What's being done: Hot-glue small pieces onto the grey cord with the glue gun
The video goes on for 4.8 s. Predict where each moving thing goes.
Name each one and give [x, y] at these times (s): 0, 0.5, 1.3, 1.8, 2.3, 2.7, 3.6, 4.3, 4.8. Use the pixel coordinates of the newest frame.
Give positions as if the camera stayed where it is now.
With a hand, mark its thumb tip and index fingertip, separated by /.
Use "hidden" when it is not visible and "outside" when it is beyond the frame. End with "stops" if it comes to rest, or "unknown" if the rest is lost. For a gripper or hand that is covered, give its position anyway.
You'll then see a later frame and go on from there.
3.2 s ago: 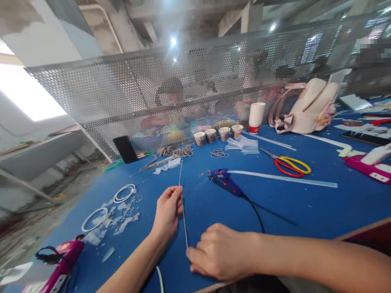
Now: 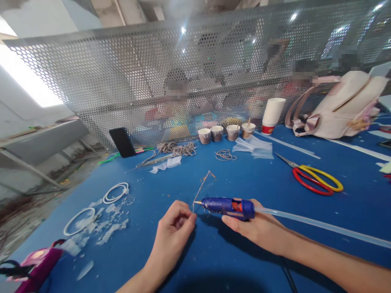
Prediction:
blue hot glue gun: [229, 208] [228, 213] [227, 211] [227, 212] [227, 211] [226, 211] [227, 181] [230, 188] [230, 188]
right hand: [225, 218]/[229, 229] [224, 223]/[230, 233] [223, 221]/[224, 229] [223, 222]/[228, 228] [223, 223]/[225, 231] [224, 221]/[224, 229] [224, 185]/[224, 182] [191, 223]/[194, 226] [192, 219]/[196, 218]

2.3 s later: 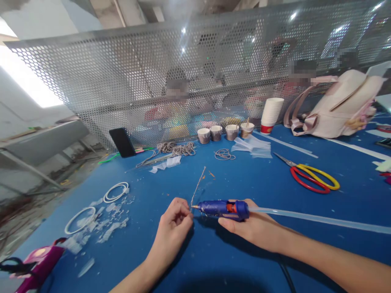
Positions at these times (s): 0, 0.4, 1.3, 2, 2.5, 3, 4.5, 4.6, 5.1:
blue hot glue gun: [224, 209] [223, 209] [225, 179] [227, 187] stops
left hand: [192, 214]/[188, 224] [192, 214]/[188, 225] [189, 210]/[187, 220] [191, 214]/[189, 227] [195, 214]/[193, 229] [191, 213]/[189, 212] [194, 212]/[191, 222] stops
right hand: [221, 221]/[223, 229] [222, 219]/[222, 227] [223, 184]/[223, 181] [189, 220]/[192, 224] [190, 217]/[194, 216] [196, 216]/[199, 218] [195, 219]/[201, 224] [194, 219]/[201, 224] [194, 215]/[200, 221]

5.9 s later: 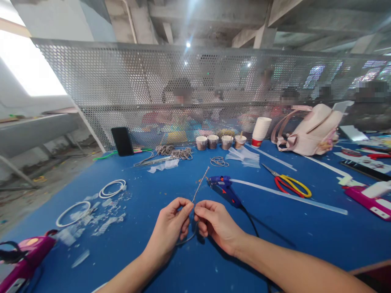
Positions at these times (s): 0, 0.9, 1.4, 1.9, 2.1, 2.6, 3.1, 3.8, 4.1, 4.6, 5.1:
thin grey cord: [194, 200] [193, 199] [193, 201] [194, 201] [192, 201] [192, 201] [192, 199] [192, 199] [192, 200] [196, 205] [211, 243]
left hand: [194, 202]/[193, 212] [194, 203]/[189, 208] [193, 202]/[190, 211] [195, 204]/[192, 212] [195, 204]/[189, 208] [195, 202]/[188, 212] [193, 202]/[190, 211] [193, 202]/[187, 209] [194, 202]/[190, 212] [196, 208]/[190, 216] [207, 246]/[197, 245]
right hand: [193, 208]/[197, 216] [196, 209]/[200, 215] [194, 210]/[198, 215] [194, 208]/[197, 213] [194, 208]/[197, 213] [194, 207]/[198, 212] [193, 209]/[197, 213] [194, 209]/[197, 213] [193, 208]/[197, 213] [194, 212]/[197, 213] [204, 234]/[204, 234]

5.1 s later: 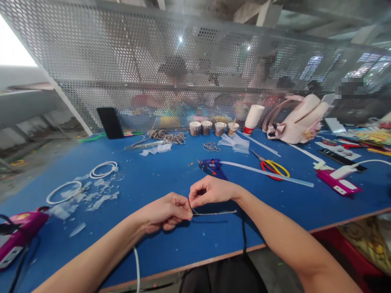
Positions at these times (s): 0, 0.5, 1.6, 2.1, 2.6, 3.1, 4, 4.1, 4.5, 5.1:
thin grey cord: [199, 214] [187, 179] [192, 195] [186, 178] [177, 177] [169, 174] [186, 180] [191, 183] [192, 182] [194, 178]
blue hot glue gun: [212, 167] [212, 167] [212, 167] [212, 167] [212, 167] [212, 167] [225, 162] [228, 161] [237, 159] [230, 174]
left hand: [195, 216]/[186, 216] [185, 185]/[182, 194] [190, 197]/[183, 205] [182, 186]/[180, 194] [179, 177]/[176, 185] [173, 172]/[170, 178] [190, 169]/[185, 172] [193, 168]/[188, 172] [195, 174]/[191, 178] [196, 178]/[192, 182]
right hand: [193, 208]/[193, 208] [191, 191]/[189, 196] [186, 186]/[185, 189] [189, 193]/[184, 195] [184, 203]/[177, 206] [225, 189]/[234, 199] [219, 176]/[216, 173] [221, 177]/[217, 172] [223, 174]/[218, 174] [217, 185]/[222, 197]

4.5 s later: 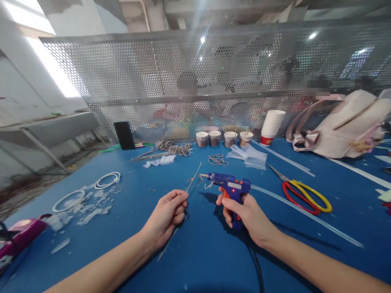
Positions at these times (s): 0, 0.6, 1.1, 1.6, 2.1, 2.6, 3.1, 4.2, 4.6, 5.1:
blue hot glue gun: [230, 185] [220, 205] [218, 207] [217, 207] [218, 206] [218, 206] [220, 206] [215, 209] stops
left hand: [190, 194]/[185, 197] [190, 199]/[185, 203] [191, 202]/[186, 206] [191, 206]/[183, 209] [192, 206]/[186, 208] [194, 203]/[189, 206] [192, 199]/[189, 204] [192, 202]/[188, 208] [192, 203]/[188, 208] [191, 205]/[188, 208]
right hand: [221, 198]/[218, 196] [214, 212]/[220, 229] [213, 214]/[223, 230] [213, 215]/[224, 231] [213, 214]/[227, 230] [214, 213]/[227, 228] [215, 212]/[226, 227] [212, 216]/[225, 227] stops

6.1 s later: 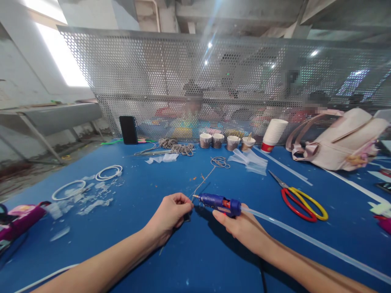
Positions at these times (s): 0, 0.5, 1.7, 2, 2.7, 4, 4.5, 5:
blue hot glue gun: [221, 203] [229, 193] stops
right hand: [215, 212]/[225, 224] [222, 199]/[226, 216] [193, 206]/[194, 208] [190, 209]/[194, 208] [194, 206]/[196, 209] [195, 209]/[197, 214] stops

